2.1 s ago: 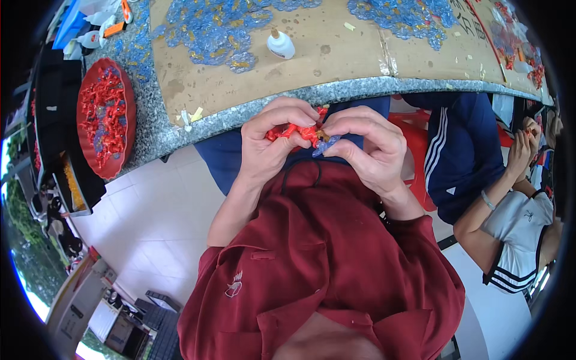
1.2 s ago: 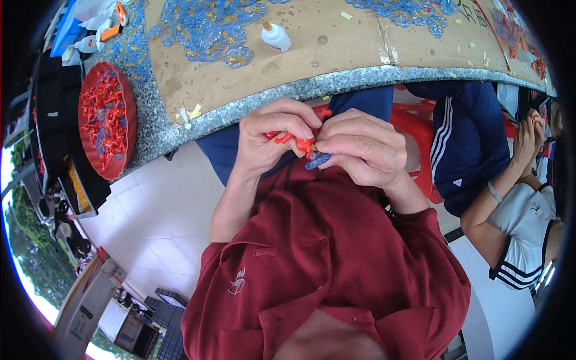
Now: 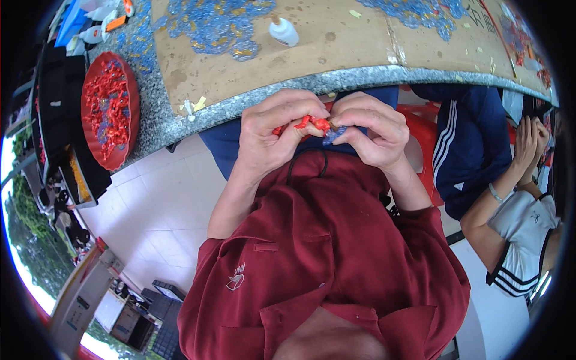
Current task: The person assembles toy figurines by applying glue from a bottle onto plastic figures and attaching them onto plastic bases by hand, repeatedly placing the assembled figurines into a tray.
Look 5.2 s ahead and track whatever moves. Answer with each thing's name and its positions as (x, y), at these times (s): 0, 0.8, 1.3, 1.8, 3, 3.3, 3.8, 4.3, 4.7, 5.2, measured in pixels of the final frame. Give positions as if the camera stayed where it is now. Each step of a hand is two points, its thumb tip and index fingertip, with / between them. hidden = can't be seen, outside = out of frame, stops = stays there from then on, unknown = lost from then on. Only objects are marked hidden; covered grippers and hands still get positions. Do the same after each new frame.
white glue bottle: (284, 31) (284, 31) (304, 41) (340, 54) (356, 94) (356, 92) (358, 93) (376, 70) (291, 36) (290, 38)
red plastic figure: (308, 124) (94, 144) hidden hidden hidden hidden hidden hidden hidden hidden
red plastic figure: hidden hidden (264, 84) (290, 84) (278, 89) (277, 89) (283, 94) (277, 93) (265, 103) (276, 101)
left hand: (317, 125)/(323, 112) (101, 119)/(82, 114) (244, 92)/(237, 57) (268, 85)/(271, 60) (262, 90)/(279, 74) (260, 91)/(290, 75) (272, 97)/(299, 74) (260, 93)/(287, 79) (248, 100)/(270, 87) (260, 101)/(280, 87)
right hand: (332, 136)/(338, 119) (345, 82)/(350, 58) (308, 53)/(320, 29) (314, 77)/(322, 49) (349, 106)/(361, 74) (347, 106)/(358, 78) (349, 107)/(359, 80) (362, 86)/(369, 58) (286, 49)/(291, 23) outside

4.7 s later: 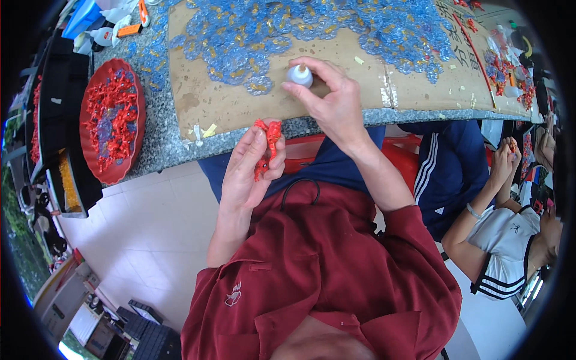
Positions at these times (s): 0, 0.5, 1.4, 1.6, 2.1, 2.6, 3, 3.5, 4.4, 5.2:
white glue bottle: (300, 76) (300, 78) (300, 78) (300, 78) (300, 78) (300, 78) (300, 78) (300, 78) (300, 78) (345, 113)
red plastic figure: (271, 136) (281, 135) (311, 138) (313, 139) (319, 143) (320, 144) (314, 155) (320, 157) (98, 145) hidden
blue and gold plastic base: hidden (330, 33) (349, 131) (342, 146) (339, 152) (338, 154) (333, 165) (336, 167) (109, 136) hidden
left hand: (256, 132)/(276, 121) (267, 134)/(285, 122) (303, 137)/(318, 130) (305, 139)/(314, 129) (317, 142)/(323, 133) (325, 147)/(326, 133) (321, 160)/(322, 145) (326, 163)/(328, 151) (104, 129)/(93, 128) (305, 143)/(287, 105)
right hand: (292, 87)/(299, 63) (337, 42)/(333, 26) (352, 137)/(341, 115) (349, 148)/(341, 127) (345, 151)/(339, 132) (344, 156)/(343, 140) (335, 168)/(341, 153) (334, 170)/(342, 155) (337, 109)/(344, 84) (333, 124)/(333, 102)

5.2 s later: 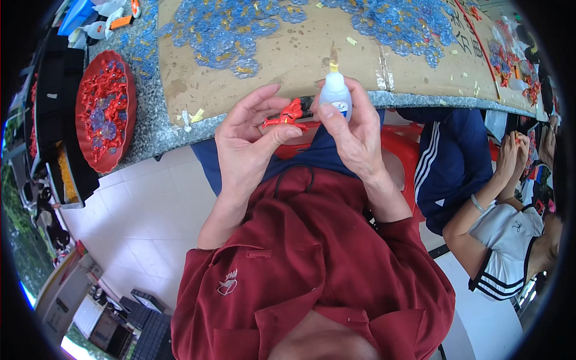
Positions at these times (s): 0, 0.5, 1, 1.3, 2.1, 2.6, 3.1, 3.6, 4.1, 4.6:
white glue bottle: (335, 94) (333, 102) (335, 110) (363, 132) (350, 137) (353, 138) (363, 112) (289, 60) stops
red plastic figure: (285, 115) (290, 120) (299, 126) (280, 113) (279, 111) (279, 112) (277, 114) (263, 118) (277, 119) (310, 128)
blue and gold plastic base: hidden hidden hidden hidden hidden hidden hidden hidden (325, 39) (336, 130)
left hand: (293, 126)/(275, 87) (291, 131)/(285, 111) (280, 126)/(296, 115) (269, 116)/(284, 105) (264, 112)/(283, 102) (265, 113)/(283, 104) (262, 113)/(276, 105) (249, 120)/(259, 105) (264, 121)/(274, 106) (300, 128)/(315, 116)
right hand: (323, 106)/(324, 84) (311, 118)/(315, 90) (315, 128)/(322, 96) (340, 141)/(359, 113) (331, 149)/(344, 118) (335, 148)/(346, 119) (345, 124)/(358, 95) (304, 69)/(304, 43) (339, 46)/(341, 37) (340, 134)/(336, 118)

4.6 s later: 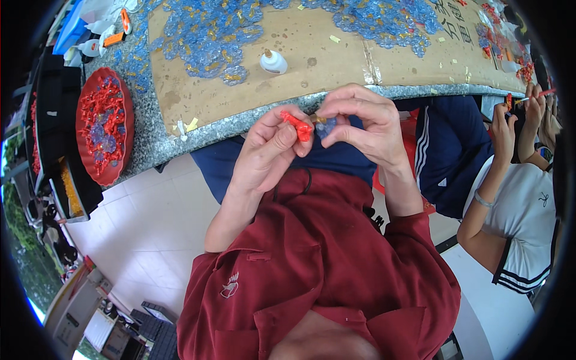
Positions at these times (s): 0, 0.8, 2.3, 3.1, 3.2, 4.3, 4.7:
white glue bottle: (273, 62) (273, 62) (273, 62) (273, 62) (273, 62) (307, 59) (306, 57)
red plastic figure: (298, 127) (296, 133) (297, 151) (70, 136) (71, 135) hidden hidden
blue and gold plastic base: (325, 127) (321, 136) (315, 161) (77, 127) (77, 125) (91, 92) (91, 92)
left hand: (288, 127)/(302, 115) (292, 135)/(289, 124) (306, 159)/(300, 146) (79, 125)/(73, 124) (75, 122)/(70, 122) outside outside
right hand: (329, 131)/(323, 115) (324, 134)/(318, 121) (312, 162)/(316, 148) (326, 94)/(324, 81) (324, 92)/(323, 79) (302, 68)/(307, 46) (302, 67)/(305, 46)

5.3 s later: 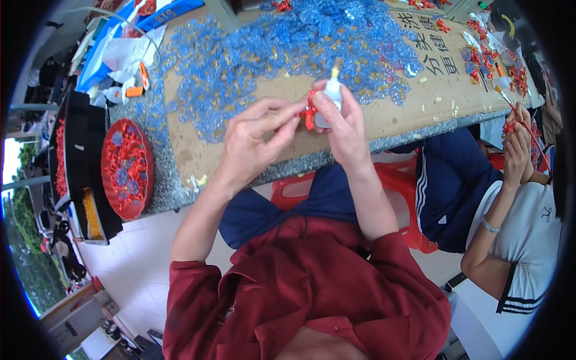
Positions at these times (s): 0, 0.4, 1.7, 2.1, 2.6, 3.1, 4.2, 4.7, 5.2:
white glue bottle: (328, 101) (315, 132) (311, 173) (310, 183) (312, 183) (317, 179) (259, 128) stops
red plastic figure: (311, 109) (279, 141) (260, 164) (262, 168) (264, 169) (266, 171) (270, 173) (268, 175) (283, 172)
blue and gold plastic base: hidden hidden hidden hidden hidden hidden hidden (308, 82) (297, 152)
left hand: (290, 117)/(300, 99) (283, 145)/(291, 133) (244, 166)/(269, 154) (247, 168)/(272, 157) (250, 170)/(275, 158) (252, 172)/(276, 162) (260, 172)/(272, 164) (258, 174)/(268, 165) (271, 170)/(285, 162)
right hand: (322, 97)/(321, 90) (294, 129)/(304, 121) (302, 180)/(309, 154) (299, 190)/(307, 162) (301, 191)/(309, 162) (308, 186)/(316, 157) (327, 105)/(321, 89) (322, 87)/(316, 74) (310, 161)/(308, 146)

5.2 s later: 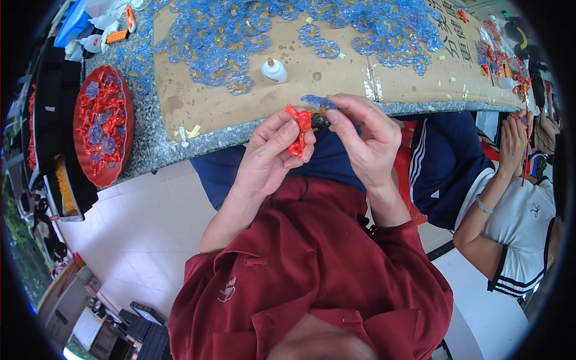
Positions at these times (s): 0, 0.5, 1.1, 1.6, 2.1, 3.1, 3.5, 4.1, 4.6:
white glue bottle: (274, 70) (274, 70) (274, 70) (274, 70) (274, 70) (274, 70) (274, 70) (313, 96) (328, 140)
red plastic figure: (300, 124) (294, 133) (298, 140) (305, 146) (303, 160) (83, 127) hidden hidden hidden
blue and gold plastic base: (318, 103) (324, 133) (324, 146) (325, 152) (320, 169) (94, 114) hidden hidden hidden
left hand: (286, 121)/(302, 114) (297, 143)/(300, 124) (304, 148)/(302, 129) (303, 148)/(307, 137) (301, 155)/(309, 150) (89, 127)/(84, 116) (86, 107)/(79, 95) (243, 129)/(249, 113) (243, 127)/(260, 114)
right hand: (332, 115)/(332, 98) (334, 135)/(330, 117) (331, 145)/(332, 133) (326, 155)/(326, 139) (322, 170)/(327, 155) (329, 133)/(332, 111) (333, 123)/(337, 105) (307, 106)/(312, 85) (314, 152)/(325, 120)

